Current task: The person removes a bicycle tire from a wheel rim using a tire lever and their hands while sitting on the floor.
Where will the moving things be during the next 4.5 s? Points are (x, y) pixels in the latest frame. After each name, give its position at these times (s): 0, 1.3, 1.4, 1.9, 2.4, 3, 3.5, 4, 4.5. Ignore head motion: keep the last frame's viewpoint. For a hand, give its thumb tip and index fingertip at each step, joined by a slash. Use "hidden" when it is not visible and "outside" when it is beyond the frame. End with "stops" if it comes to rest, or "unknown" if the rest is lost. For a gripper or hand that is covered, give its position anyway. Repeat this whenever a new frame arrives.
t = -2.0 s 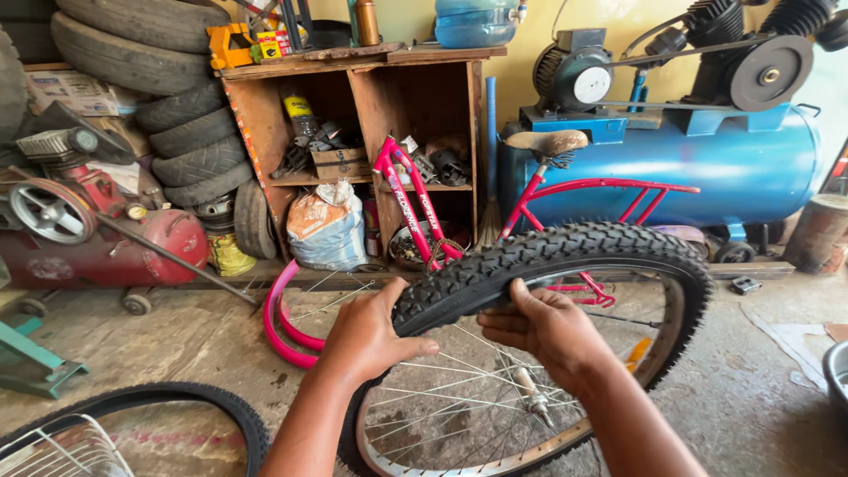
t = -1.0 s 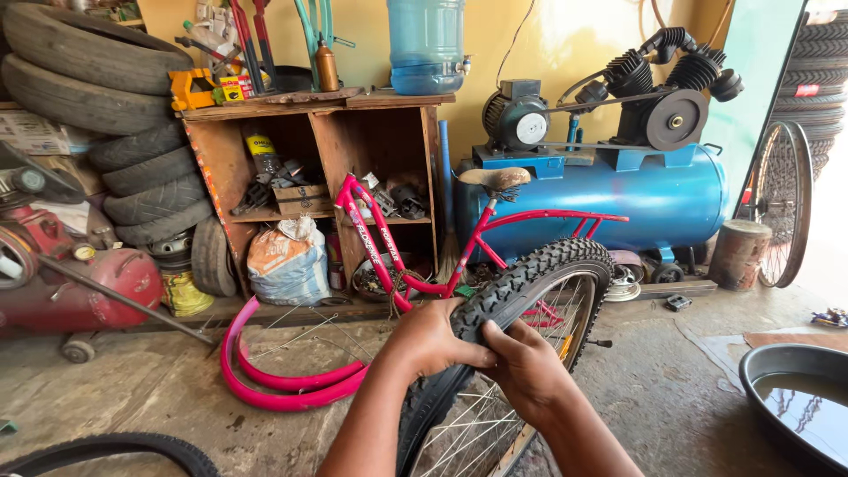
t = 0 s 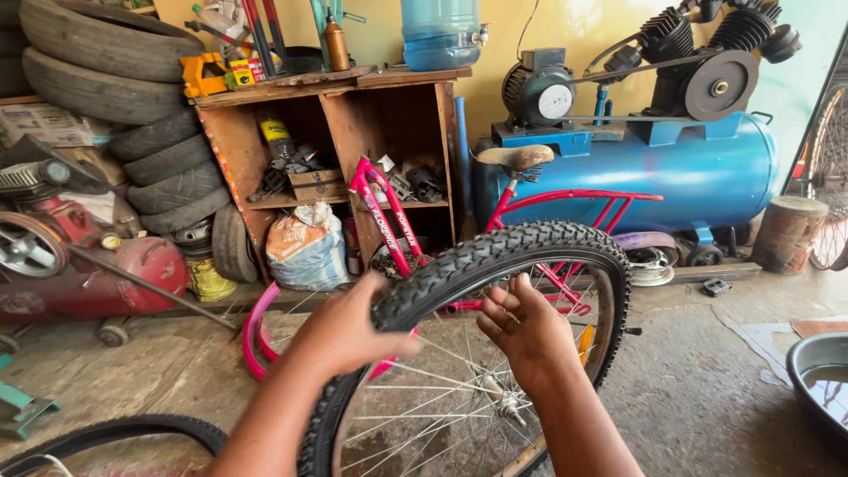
bicycle wheel with knobby black tire and orange reflector: (484, 378) (497, 394) (501, 395) (511, 388) (521, 382) (491, 377) (500, 385) (490, 388) (473, 391)
left hand: (415, 354)/(389, 297) (428, 320)/(420, 269) (435, 317)/(430, 275) (469, 322)/(464, 265) (500, 279)/(505, 259) (467, 281)/(474, 260) (461, 294)/(467, 248) (450, 331)/(417, 263) (445, 308)/(442, 258)
right hand: (523, 277)/(509, 283) (515, 289)/(493, 284) (518, 290)/(501, 284) (536, 285)/(515, 309) outside/(802, 129) (580, 261)/(624, 215) (604, 271)/(581, 271) (550, 283)/(529, 272) (594, 283)/(572, 273)

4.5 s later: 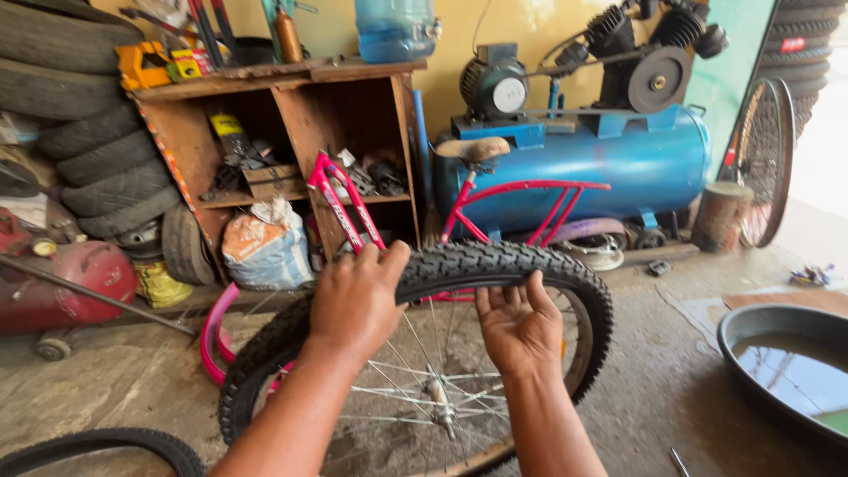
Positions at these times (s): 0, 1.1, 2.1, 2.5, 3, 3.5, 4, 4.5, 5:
bicycle wheel with knobby black tire and orange reflector: (431, 382) (474, 359) (457, 382) (452, 353) (476, 337) (499, 351) (481, 348) (454, 367) (402, 394)
blue-handled metal tire lever: (681, 468) (681, 468) (681, 468) (681, 468) (681, 468) (681, 468) (674, 438) (458, 357) (288, 406)
left hand: (400, 302)/(395, 254) (539, 263)/(519, 226) (522, 291)/(493, 248) (415, 273)/(387, 248) (487, 265)/(433, 240) (481, 250)/(450, 236) (446, 249)/(412, 233) (376, 296)/(330, 285) (266, 348)/(247, 340)
right hand: (542, 271)/(522, 263) outside (603, 267)/(577, 279) (510, 250)/(507, 243) (418, 345)/(411, 317) (628, 462)/(644, 443) (688, 455)/(721, 445) (490, 374)/(482, 346) (300, 421)/(300, 402)

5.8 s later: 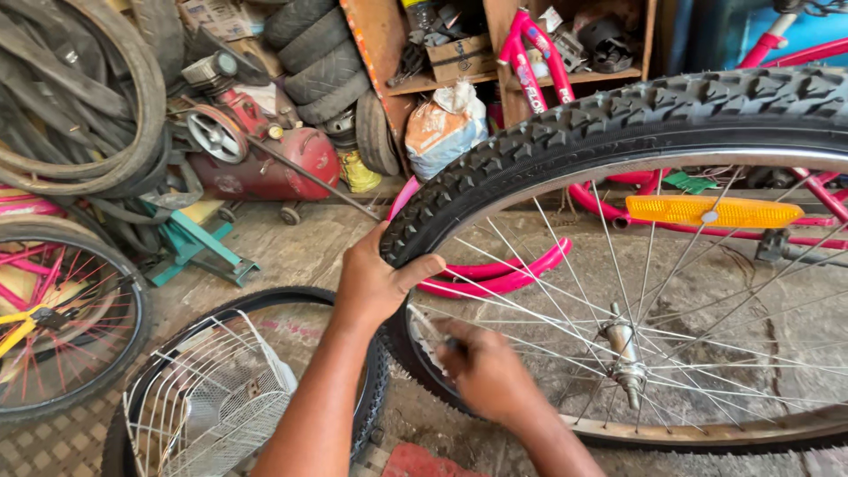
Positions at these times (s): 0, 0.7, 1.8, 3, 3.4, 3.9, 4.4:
bicycle wheel with knobby black tire and orange reflector: (625, 325) (654, 322) (736, 292) (728, 300) (715, 280) (756, 300) (778, 314)
blue-handled metal tire lever: (448, 344) (393, 360) (534, 316) (557, 332) (566, 373) (546, 382) (535, 386)
left hand: (445, 261)/(417, 241) (459, 255)/(446, 243) (607, 201)/(554, 167) (536, 257)/(481, 196) (543, 236)/(501, 206) (581, 258)/(527, 203) (620, 267)/(564, 208)
right hand: (439, 348)/(436, 324) (383, 353)/(377, 341) (514, 314)/(495, 317) (517, 306)/(505, 305) (527, 323)/(511, 320) (516, 333)/(499, 326) (502, 378)/(498, 378)

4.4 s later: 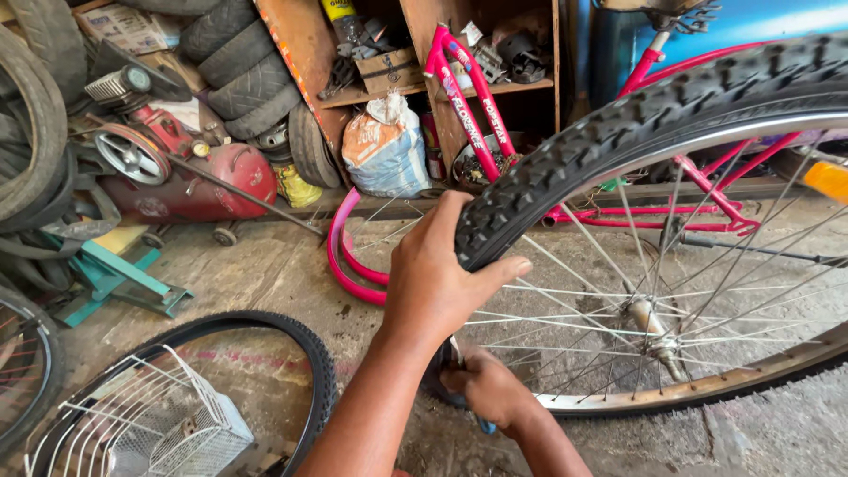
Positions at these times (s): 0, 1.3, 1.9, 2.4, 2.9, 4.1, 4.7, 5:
bicycle wheel with knobby black tire and orange reflector: (649, 294) (674, 287) (775, 326) (807, 321) (778, 341) (711, 304) (649, 290) (641, 285)
blue-handled metal tire lever: (469, 384) (572, 344) outside outside (739, 329) (732, 326) (553, 347) (536, 326)
left hand: (526, 265)/(474, 215) (550, 244)/(483, 219) (790, 283)/(700, 223) outside/(771, 202) (698, 283)/(660, 220) (588, 266)/(541, 207) (494, 265)/(459, 221) (477, 266)/(445, 223)
right hand: (443, 380)/(440, 381) (522, 294)/(508, 288) outside/(846, 233) outside (790, 180)/(789, 196) (681, 173)/(704, 198) (517, 336)/(521, 330) (484, 316)/(482, 303)

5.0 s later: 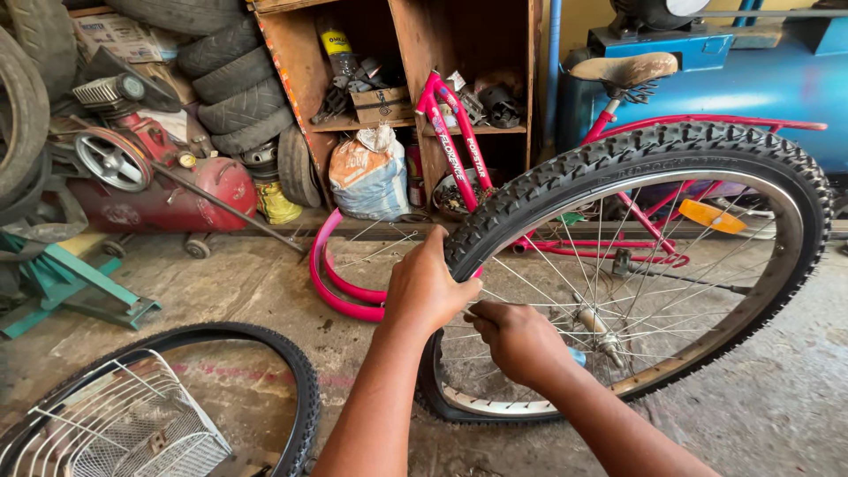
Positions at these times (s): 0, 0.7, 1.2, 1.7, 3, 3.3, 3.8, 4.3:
bicycle wheel with knobby black tire and orange reflector: (604, 298) (585, 289) (566, 292) (568, 291) (574, 296) (601, 295) (602, 302) (609, 302)
blue-handled metal tire lever: (519, 334) (464, 371) (510, 367) (481, 340) (502, 362) (516, 334) (484, 325) (428, 387)
left hand: (475, 280)/(448, 244) (475, 281)/(439, 240) (455, 284)/(428, 244) (460, 283)/(431, 248) (461, 281)/(427, 243) (453, 269)/(419, 237) (454, 281)/(422, 228) (470, 300)/(441, 227)
right hand: (476, 325)/(473, 315) (446, 334)/(440, 332) (472, 328)/(460, 314) (456, 324)/(449, 325) (480, 338)/(466, 326) (496, 322)/(489, 310) (456, 313)/(452, 304) (427, 319)/(421, 330)

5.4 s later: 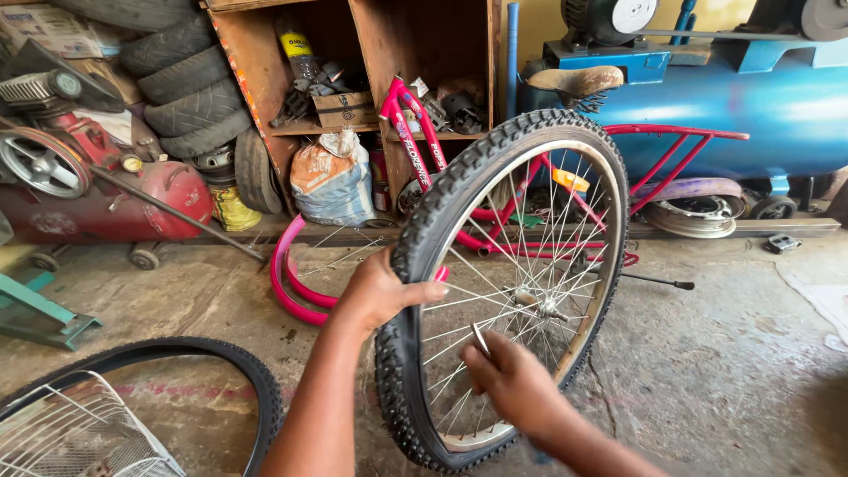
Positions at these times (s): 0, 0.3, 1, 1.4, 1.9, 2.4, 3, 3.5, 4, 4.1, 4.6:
bicycle wheel with knobby black tire and orange reflector: (519, 294) (529, 286) (552, 306) (527, 328) (502, 320) (494, 333) (477, 325) (400, 318) (424, 315) (427, 315) (459, 309)
blue-handled metal tire lever: (505, 387) (517, 347) (597, 199) (686, 200) (717, 237) (607, 255) (533, 328) (482, 378) (371, 378) (372, 377) (385, 361)
left hand: (446, 294)/(432, 267) (492, 272)/(457, 240) (455, 299)/(427, 257) (427, 282)/(388, 261) (457, 242)/(422, 214) (587, 345)/(551, 291) (608, 375)/(537, 292) (345, 302)/(313, 307) (316, 305)/(303, 297) (319, 304)/(306, 295) (365, 293)/(356, 291)
right hand: (466, 350)/(461, 358) (484, 301)/(484, 304) (501, 227)/(526, 171) (586, 221)/(621, 155) (611, 254)/(667, 245) (482, 237)/(550, 229) (464, 219)/(526, 233) (429, 327)/(427, 326) (357, 319)/(341, 313) (357, 317)/(342, 311) (380, 290)/(363, 304)

